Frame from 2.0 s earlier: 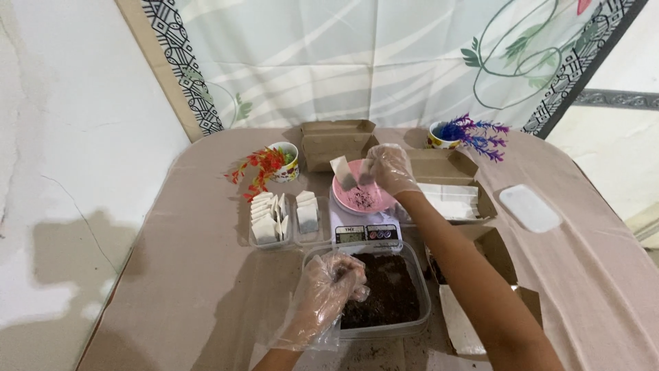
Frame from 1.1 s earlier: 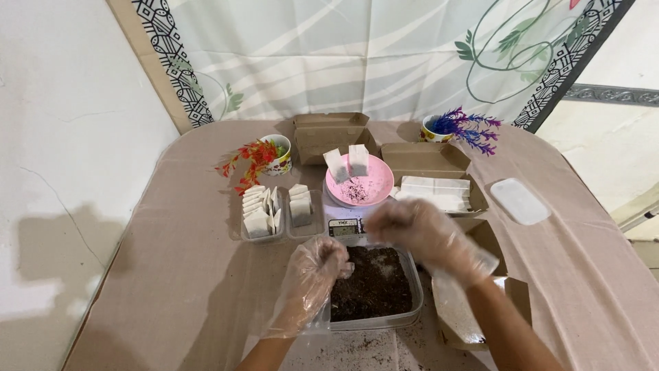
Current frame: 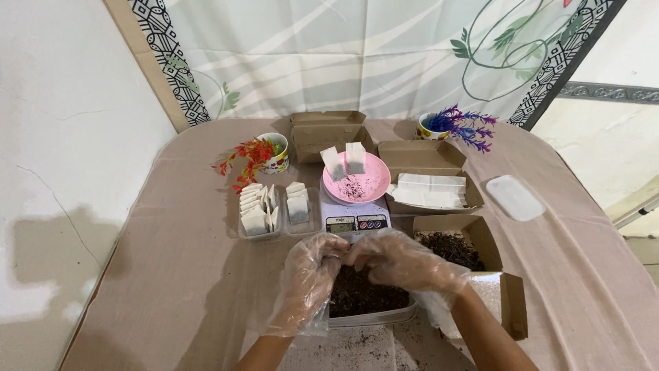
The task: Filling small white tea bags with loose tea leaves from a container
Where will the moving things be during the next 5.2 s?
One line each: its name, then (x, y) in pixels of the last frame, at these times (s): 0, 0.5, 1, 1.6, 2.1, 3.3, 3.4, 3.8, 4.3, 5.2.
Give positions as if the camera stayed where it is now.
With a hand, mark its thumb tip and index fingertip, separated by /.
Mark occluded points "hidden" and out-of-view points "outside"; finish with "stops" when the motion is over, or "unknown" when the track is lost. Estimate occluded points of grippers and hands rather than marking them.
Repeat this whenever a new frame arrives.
left hand: (340, 250)/(345, 246) (371, 270)/(374, 271) (377, 275)/(382, 270) (332, 264)/(330, 275) (347, 256)/(351, 240) (350, 256)/(353, 244) (349, 257)/(353, 244) (348, 257)/(353, 246) (350, 259)/(354, 249) (356, 252)/(352, 238)
right hand: (373, 274)/(352, 265) (404, 203)/(355, 180) (336, 231)/(345, 178) (360, 265)/(350, 260) (418, 198)/(421, 186) (433, 178)/(428, 182) (432, 181)/(427, 183) (429, 191)/(422, 189) (429, 191)/(424, 196) (431, 176)/(430, 174)

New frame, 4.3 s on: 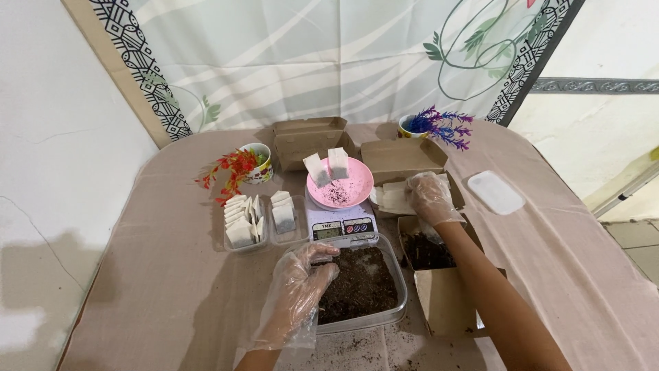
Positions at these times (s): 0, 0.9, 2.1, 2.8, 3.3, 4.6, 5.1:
white paper tea bag: (397, 195) (399, 188) (320, 250) (325, 249) (330, 246) (341, 258) (344, 255)
left hand: (334, 266)/(339, 256) (338, 260)/(335, 245) (303, 256)/(310, 243) (310, 248)/(312, 244) (327, 252)/(327, 241) (338, 262)/(341, 270) (335, 258)/(338, 262)
right hand: (412, 192)/(408, 198) (408, 179)/(406, 178) (349, 258)/(340, 237) (331, 250)/(336, 259) (336, 249)/(337, 254) (348, 246)/(348, 246) (352, 244)/(353, 242)

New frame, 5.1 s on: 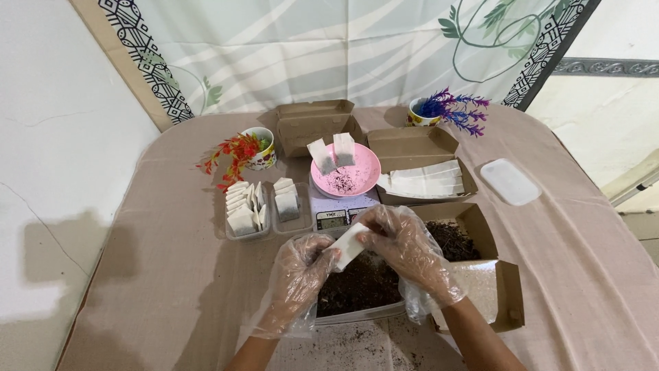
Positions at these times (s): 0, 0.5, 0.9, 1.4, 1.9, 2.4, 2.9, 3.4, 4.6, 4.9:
white paper tea bag: (349, 245) (349, 230) (326, 229) (335, 227) (334, 227) (334, 227) (331, 227) (336, 228) (340, 242) (334, 244)
left hand: (340, 249)/(343, 253) (339, 250)/(340, 245) (336, 246)/(337, 238) (336, 246)/(338, 236) (339, 248)/(337, 240) (334, 245)/(333, 238) (332, 244)/(334, 240) (338, 246)/(339, 243) (333, 252)/(335, 231) (331, 244)/(328, 235)
right hand: (357, 234)/(359, 232) (365, 224)/(366, 228) (339, 245)/(331, 236) (342, 243)/(335, 238) (340, 243)/(335, 236) (338, 246)/(334, 234) (334, 246)/(330, 235) (345, 243)/(340, 241) (358, 234)/(354, 240) (354, 241)/(350, 235)

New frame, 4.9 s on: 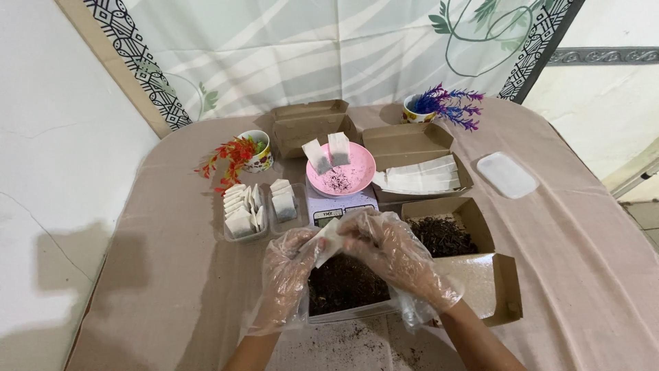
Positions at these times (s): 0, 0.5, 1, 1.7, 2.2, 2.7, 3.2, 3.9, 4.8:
white paper tea bag: (326, 241) (332, 238) (333, 238) (342, 229) (340, 234) (324, 229) (320, 224) stops
left hand: (324, 242)/(322, 233) (329, 243)/(326, 235) (349, 248)/(344, 246) (330, 239)/(342, 234) (327, 239)/(333, 236) (313, 233)/(315, 233) (312, 227)/(312, 225) (308, 232)/(311, 229) (306, 232)/(311, 227)
right hand: (345, 238)/(342, 231) (339, 241)/(339, 233) (338, 244)/(342, 236) (356, 236)/(354, 224) (343, 244)/(342, 236) (359, 226)/(351, 226) (342, 278)/(336, 249) (347, 272)/(352, 256) (389, 229)/(397, 227)

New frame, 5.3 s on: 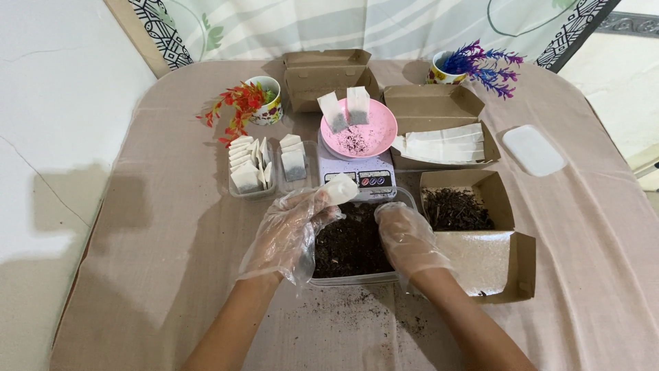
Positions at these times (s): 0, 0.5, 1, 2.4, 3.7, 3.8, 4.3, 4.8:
left hand: (329, 198)/(329, 192) (333, 210)/(331, 195) (327, 207)/(327, 193) (314, 199)/(324, 192) (309, 205)/(321, 197) (308, 206)/(320, 197) (298, 213)/(318, 197) (327, 206)/(332, 196)
right hand: (384, 224)/(384, 233) (380, 250)/(384, 244) (352, 242)/(348, 240) (402, 201)/(409, 204) (356, 228)/(350, 230) (367, 220)/(357, 221) (381, 244)/(374, 223) (372, 222)/(367, 228)

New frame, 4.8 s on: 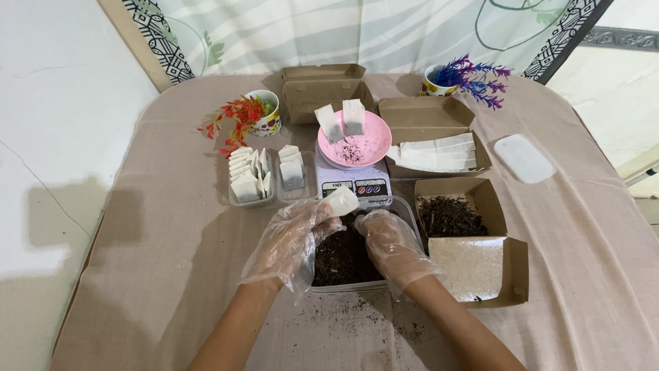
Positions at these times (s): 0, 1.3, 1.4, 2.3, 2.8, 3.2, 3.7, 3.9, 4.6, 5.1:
white paper tea bag: (340, 203) (356, 227) (357, 227) (345, 212) (347, 210) (356, 216) (357, 216) (356, 214) (365, 213) (357, 213)
left hand: (324, 212)/(328, 203) (347, 237)/(348, 223) (348, 236)/(348, 223) (331, 214)/(329, 212) (332, 212)/(332, 210) (340, 220)/(341, 217) (334, 216)/(335, 216) (342, 215)/(341, 216) (349, 227)/(349, 223) (349, 224)/(350, 221)
right hand: (368, 229)/(364, 235) (388, 229)/(370, 222) (387, 232)/(371, 224) (372, 240)/(379, 233) (374, 232)/(369, 230) (381, 219)/(375, 215) (389, 220)/(375, 214) (374, 237)/(369, 214) (364, 222)/(370, 214) (360, 228)/(362, 216)

